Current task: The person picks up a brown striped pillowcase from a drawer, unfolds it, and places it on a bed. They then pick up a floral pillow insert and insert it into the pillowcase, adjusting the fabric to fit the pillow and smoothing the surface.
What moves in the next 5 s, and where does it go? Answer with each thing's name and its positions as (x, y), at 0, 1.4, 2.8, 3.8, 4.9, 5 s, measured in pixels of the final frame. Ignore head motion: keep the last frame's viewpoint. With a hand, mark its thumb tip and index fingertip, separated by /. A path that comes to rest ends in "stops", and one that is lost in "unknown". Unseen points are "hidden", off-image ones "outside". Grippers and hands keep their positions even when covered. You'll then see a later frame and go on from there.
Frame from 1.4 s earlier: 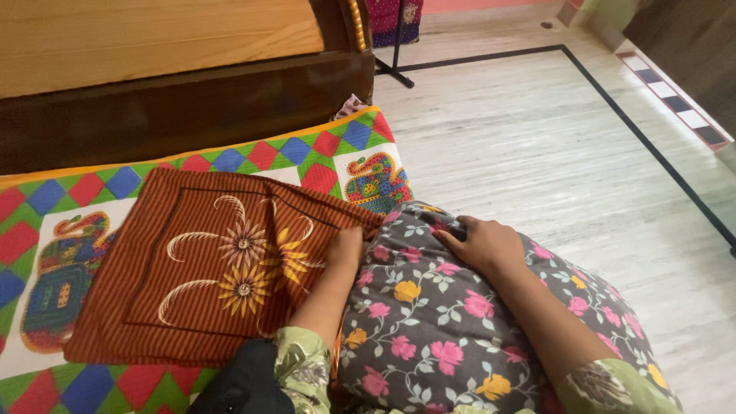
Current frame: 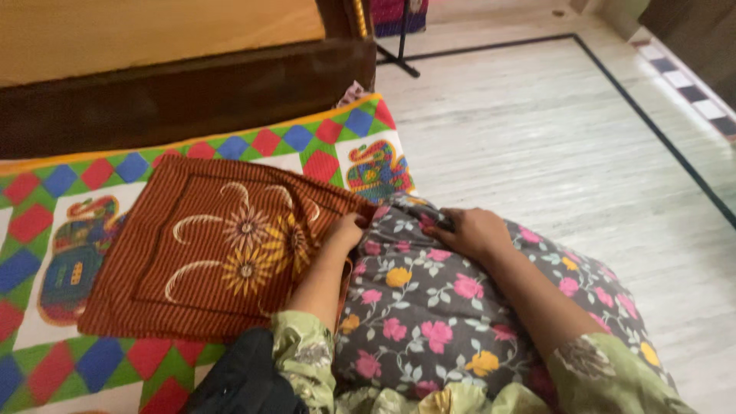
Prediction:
brown striped pillowcase: (224, 247) (236, 251) (257, 259) (247, 264) stops
grey floral pillow: (483, 308) (486, 307) (488, 309) (505, 318) stops
left hand: (366, 227)/(364, 219) (399, 188)/(393, 190) (346, 344)/(329, 338) (336, 349)/(335, 340) (341, 344)/(354, 351) (346, 342)/(360, 349)
right hand: (426, 233)/(442, 216) (428, 222)/(439, 210) (435, 217)/(444, 195) (378, 381)/(356, 336) (367, 345)/(366, 313) (373, 338)/(368, 312)

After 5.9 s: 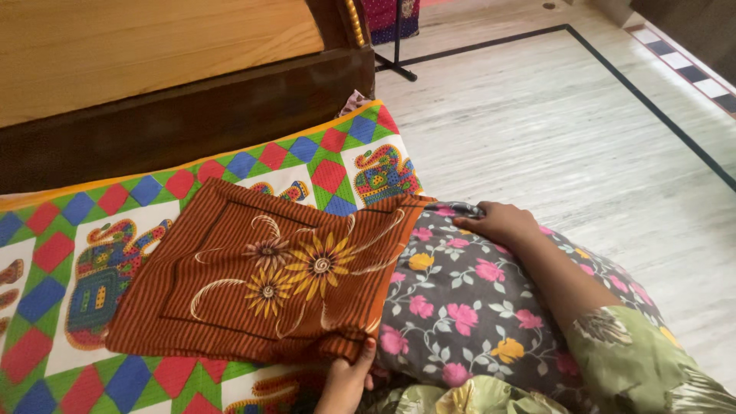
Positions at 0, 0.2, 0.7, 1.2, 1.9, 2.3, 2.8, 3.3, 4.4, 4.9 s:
grey floral pillow: (512, 305) (509, 305) (529, 310) (526, 312) (533, 315) (532, 314) (541, 317) (549, 316) (523, 313) (528, 314)
left hand: (369, 346)/(374, 357) (399, 363)/(396, 389) (392, 374)/(368, 398) (378, 368)/(378, 370) (399, 407)/(396, 404) (397, 244)/(385, 235) (413, 240)/(408, 240) (437, 214)/(414, 198) (418, 197)/(413, 199) (445, 170)/(440, 176)
right hand: (455, 224)/(482, 216) (459, 219)/(483, 215) (423, 307)/(430, 293) (415, 371)/(406, 351) (399, 373)/(401, 363) (401, 376)/(402, 366) (399, 376)/(399, 366) (398, 381)/(389, 368) (459, 227)/(471, 228) (457, 229)/(456, 223)

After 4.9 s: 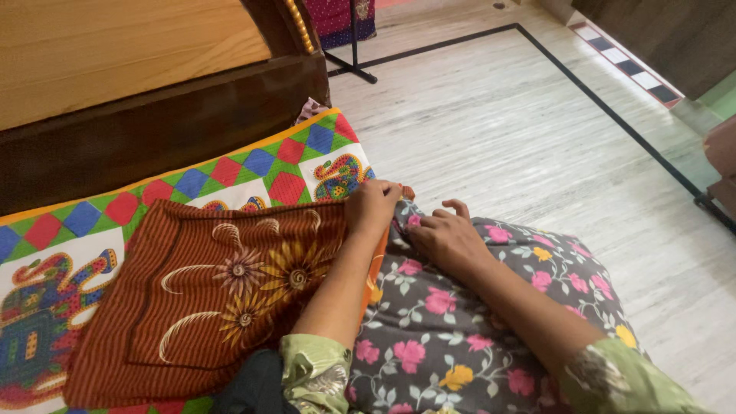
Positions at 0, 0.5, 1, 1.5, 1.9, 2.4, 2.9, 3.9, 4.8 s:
brown striped pillowcase: (224, 297) (214, 301) (209, 303) (210, 302) (231, 295) (233, 306) (242, 310) (217, 326) (221, 328)
grey floral pillow: (485, 316) (491, 326) (475, 318) (463, 312) (471, 313) (472, 320) (475, 322) (470, 334) (475, 335)
left hand: (398, 184)/(394, 189) (388, 199)/(353, 185) (364, 180)/(358, 183) (361, 179)/(358, 180) (400, 183)/(399, 189) (386, 255)/(364, 217) outside (313, 392)/(306, 395) (339, 399)/(321, 408)
right hand: (413, 240)/(412, 234) (405, 259)/(400, 248) (380, 252)/(409, 219) (380, 225)/(400, 221) (391, 223)/(396, 212) (389, 215)/(395, 209) (359, 303)/(360, 289) (341, 378)/(333, 357) (367, 317)/(363, 293)

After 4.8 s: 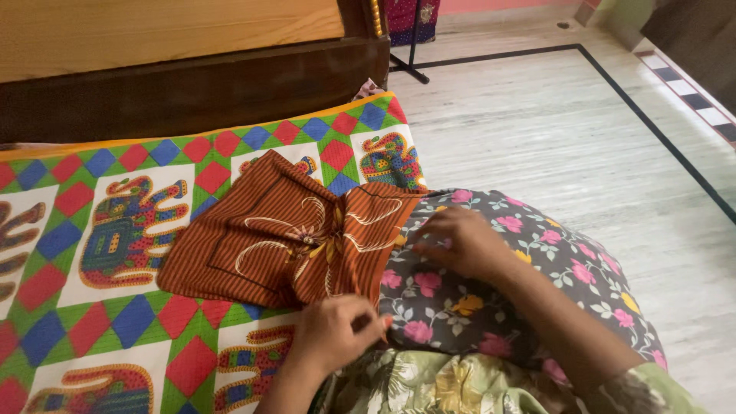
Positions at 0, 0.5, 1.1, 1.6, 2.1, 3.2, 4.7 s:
brown striped pillowcase: (297, 241) (295, 240) (305, 237) (306, 231) (307, 230) (304, 214) (316, 220)
grey floral pillow: (515, 285) (511, 278) (512, 275) (498, 279) (509, 273) (523, 239) (498, 249)
left hand: (386, 317)/(368, 324) (402, 241)/(392, 241) (433, 225)/(432, 222) (436, 247)/(429, 248) (431, 225)/(427, 243) (433, 113)/(425, 113) (443, 180)/(428, 138)
right hand: (418, 256)/(416, 237) (421, 258)/(439, 228) (424, 257)/(439, 238) (449, 182)/(463, 180) (450, 196)/(481, 199) (443, 206)/(471, 173) (439, 165)/(458, 141)

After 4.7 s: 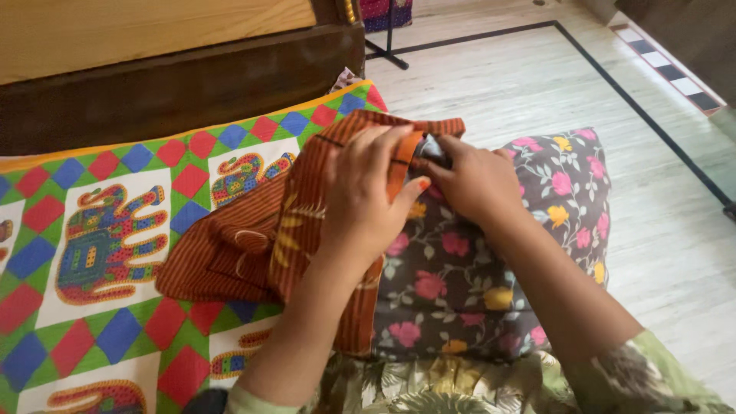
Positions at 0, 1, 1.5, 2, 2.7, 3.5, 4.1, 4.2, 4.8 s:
brown striped pillowcase: (293, 230) (299, 248) (286, 236) (289, 238) (301, 248) (287, 258) (289, 243) (292, 243) (296, 244)
grey floral pillow: (483, 247) (480, 262) (477, 248) (492, 248) (505, 249) (499, 250) (486, 266) stops
left hand: (422, 182)/(403, 140) (374, 334)/(351, 357) (357, 281)/(353, 293) (379, 281)/(388, 294) (445, 321)/(428, 328) (390, 258)/(368, 254) (380, 259)/(364, 260) (380, 260)/(364, 260) (411, 205)/(391, 198)
right hand: (420, 165)/(438, 139) (431, 176)/(444, 177) (403, 310)/(389, 240) (410, 278)/(404, 244) (401, 262)/(410, 246) (404, 296)/(400, 285) (419, 194)/(453, 197) (417, 197)/(456, 198) (432, 197)/(465, 192)

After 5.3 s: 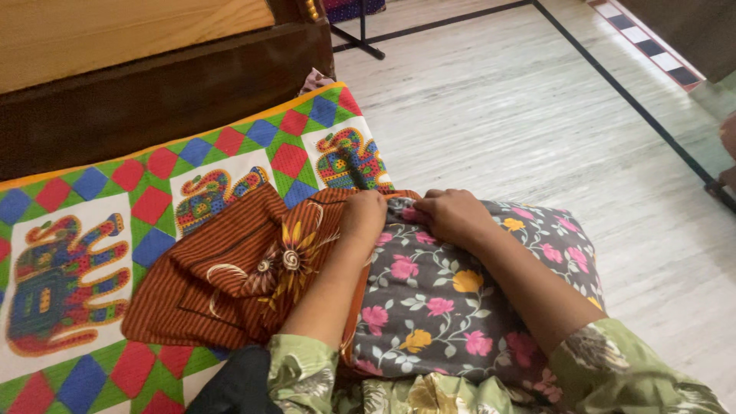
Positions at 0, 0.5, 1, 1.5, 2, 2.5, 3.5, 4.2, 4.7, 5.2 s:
brown striped pillowcase: (265, 274) (270, 269) (264, 279) (252, 291) (256, 300) (263, 294) (260, 286) (249, 326) (199, 346) (203, 353)
grey floral pillow: (474, 293) (467, 297) (467, 297) (471, 285) (482, 288) (483, 289) (478, 290) (491, 294) (530, 304) (519, 299)
left hand: (381, 195)/(378, 204) (409, 200)/(409, 200) (358, 328)/(332, 321) (338, 353)/(328, 361) (381, 343)/(366, 354) (388, 342)/(371, 350) (406, 363)/(369, 373) (331, 188)/(324, 170) (410, 198)/(393, 189) (417, 210)/(389, 200)
right hand: (415, 217)/(414, 208) (420, 214)/(413, 208) (411, 215)/(406, 209) (379, 385)/(368, 342) (385, 338)/(385, 324) (391, 341)/(392, 329) (390, 221)/(409, 188) (386, 290)/(393, 228) (416, 277)/(420, 264) (426, 271)/(441, 219)

